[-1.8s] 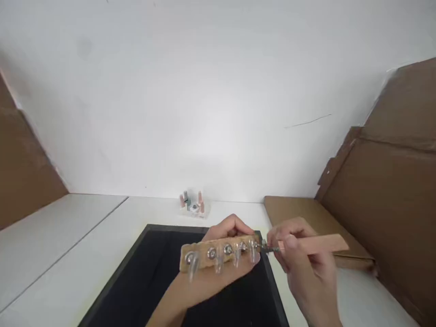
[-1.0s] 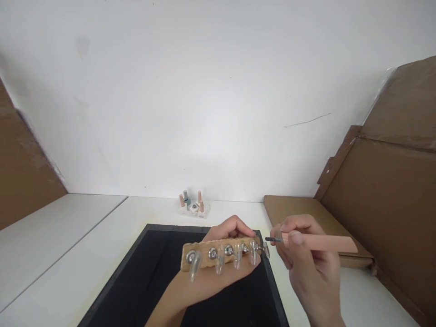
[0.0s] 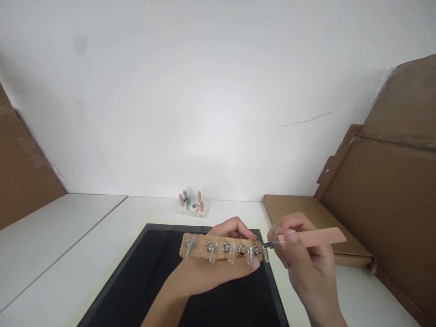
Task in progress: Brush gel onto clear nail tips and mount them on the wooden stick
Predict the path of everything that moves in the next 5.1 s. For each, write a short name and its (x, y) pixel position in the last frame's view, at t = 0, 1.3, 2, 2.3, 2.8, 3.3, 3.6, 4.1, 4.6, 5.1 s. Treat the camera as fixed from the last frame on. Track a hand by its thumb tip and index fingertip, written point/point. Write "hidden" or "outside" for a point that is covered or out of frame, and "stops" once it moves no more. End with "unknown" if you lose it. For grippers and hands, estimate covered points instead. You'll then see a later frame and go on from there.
wooden stick with clear nail tips: (221, 248) (218, 244) (207, 242) (207, 244) (208, 247) (208, 252) (209, 250) (209, 253) (209, 240) (211, 243)
pink-handled gel brush: (307, 239) (319, 244) (315, 265) (315, 266) (310, 267) (308, 262) (310, 264) (309, 261) (312, 266) (310, 264)
left hand: (267, 271)/(253, 249) (263, 263)/(250, 245) (248, 266)/(240, 243) (249, 268)/(242, 246) (249, 269)/(243, 250) (250, 279)/(244, 254) (249, 275)/(243, 253) (252, 279)/(244, 255) (252, 258)/(242, 241) (253, 266)/(245, 247)
right hand: (286, 226)/(278, 240) (292, 235)/(286, 233) (279, 268)/(272, 254) (278, 273)/(266, 276) (275, 273)/(265, 284) (277, 261)/(265, 270) (279, 269)/(267, 272) (276, 256)/(266, 276) (279, 271)/(266, 275) (275, 266)/(263, 277)

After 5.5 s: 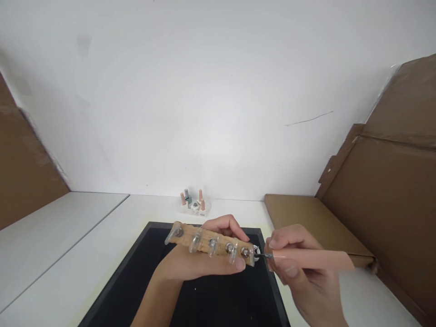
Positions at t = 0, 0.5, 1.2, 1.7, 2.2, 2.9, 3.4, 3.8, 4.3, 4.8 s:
pink-handled gel brush: (307, 259) (307, 261) (307, 258) (307, 261) (308, 260) (337, 272) (315, 288) (294, 294) (292, 296) (309, 259)
left hand: (251, 267)/(245, 246) (253, 265)/(245, 245) (252, 273)/(247, 252) (252, 272)/(247, 250) (251, 274)/(248, 254) (255, 249)/(245, 239) (254, 249)/(245, 238) (254, 251)/(247, 239) (253, 253)/(248, 240) (252, 247)/(246, 238)
right hand: (277, 261)/(265, 268) (279, 266)/(266, 275) (283, 258)/(267, 254) (282, 267)/(270, 278) (279, 265)/(268, 271) (304, 267)/(295, 257) (288, 275)/(282, 271) (268, 267)/(271, 289) (268, 267)/(273, 294) (279, 244)/(277, 248)

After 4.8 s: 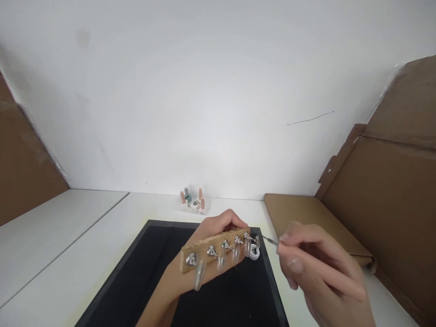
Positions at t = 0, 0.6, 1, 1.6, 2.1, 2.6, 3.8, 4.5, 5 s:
pink-handled gel brush: (315, 266) (303, 251) (302, 246) (303, 249) (295, 258) (291, 260) (284, 254) (285, 244) (282, 255)
left hand: (253, 250)/(247, 241) (248, 245)/(244, 238) (236, 244)/(240, 233) (242, 244)/(242, 239) (253, 267)/(249, 252) (257, 278)/(257, 262) (260, 280)/(251, 261) (260, 289)/(250, 262) (263, 283)/(253, 260)
right hand: (283, 249)/(280, 253) (275, 241)/(269, 240) (275, 238)/(269, 236) (283, 236)/(281, 249) (286, 248)/(287, 272) (281, 251)/(274, 259) (269, 240)/(271, 259) (278, 232)/(279, 251) (270, 239)/(277, 264)

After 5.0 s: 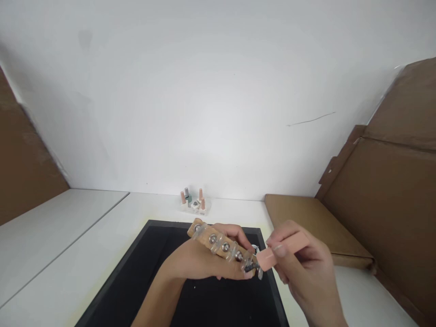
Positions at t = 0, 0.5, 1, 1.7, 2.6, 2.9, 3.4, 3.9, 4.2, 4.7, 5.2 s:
pink-handled gel brush: (278, 253) (279, 246) (286, 242) (280, 245) (282, 250) (280, 250) (282, 244) (286, 251) (279, 254) (277, 251) (279, 249)
left hand: (260, 282)/(250, 259) (260, 286)/(250, 262) (255, 279)/(246, 258) (256, 281)/(246, 259) (257, 278)/(247, 257) (259, 279)/(248, 256) (257, 285)/(247, 260) (256, 285)/(248, 258) (258, 277)/(251, 256) (262, 288)/(253, 265) (265, 296)/(254, 264)
right hand: (266, 238)/(273, 263) (273, 232)/(275, 258) (280, 229)/(280, 256) (272, 232)/(270, 252) (270, 239)/(273, 264) (272, 238)/(274, 264) (274, 231)/(273, 251) (278, 236)/(279, 262) (267, 238)/(272, 267) (266, 234)/(275, 269) (270, 231)/(275, 263)

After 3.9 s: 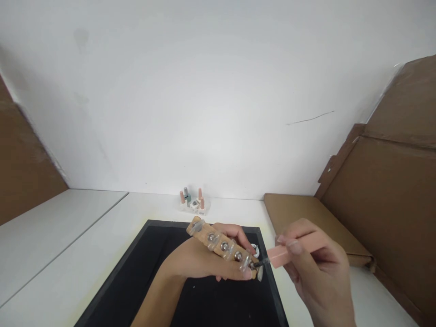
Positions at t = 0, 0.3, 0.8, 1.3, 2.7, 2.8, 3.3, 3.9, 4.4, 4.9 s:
wooden stick with clear nail tips: (223, 246) (228, 247) (232, 250) (232, 252) (228, 252) (228, 252) (227, 252) (221, 251) (223, 249) (227, 246)
pink-handled gel brush: (291, 251) (284, 254) (282, 251) (283, 249) (288, 242) (287, 242) (287, 245) (298, 242) (307, 272) (302, 279)
left hand: (260, 287)/(251, 258) (261, 278)/(254, 256) (266, 289)/(256, 265) (269, 297)/(257, 264) (263, 296)/(253, 262) (263, 295)/(253, 262) (262, 292)/(253, 263) (258, 295)/(250, 262) (260, 288)/(251, 260) (262, 291)/(255, 258)
right hand: (283, 236)/(284, 263) (271, 238)/(277, 268) (270, 234)/(280, 269) (274, 231)/(280, 263) (278, 226)/(281, 253) (279, 225)/(282, 252) (279, 230)/(281, 258) (287, 229)/(286, 255) (290, 257)/(291, 276) (275, 263)/(280, 277)

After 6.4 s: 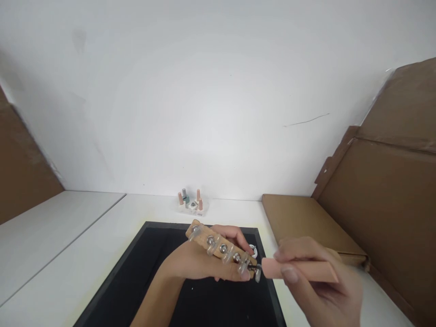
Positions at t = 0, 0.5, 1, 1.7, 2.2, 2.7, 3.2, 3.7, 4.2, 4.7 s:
wooden stick with clear nail tips: (221, 248) (220, 246) (219, 244) (220, 232) (217, 226) (211, 226) (218, 234) (218, 234) (212, 229) (222, 258)
pink-handled gel brush: (296, 270) (294, 271) (299, 270) (301, 268) (302, 270) (304, 270) (300, 264) (304, 230) (266, 229) (281, 254)
left hand: (258, 289)/(249, 260) (257, 287)/(247, 257) (255, 274)/(248, 252) (249, 246)/(246, 230) (242, 236)/(238, 236) (238, 235)/(234, 230) (244, 245)/(240, 224) (244, 243)/(241, 223) (243, 237)/(239, 228) (259, 279)/(255, 249)
right hand: (277, 260)/(279, 273) (274, 259)/(278, 275) (281, 261)/(280, 270) (283, 257)/(281, 264) (286, 259)/(281, 261) (284, 255)/(281, 260) (282, 253)/(280, 254) (287, 231)/(278, 212) (254, 235)/(246, 228) (267, 273)/(255, 262)

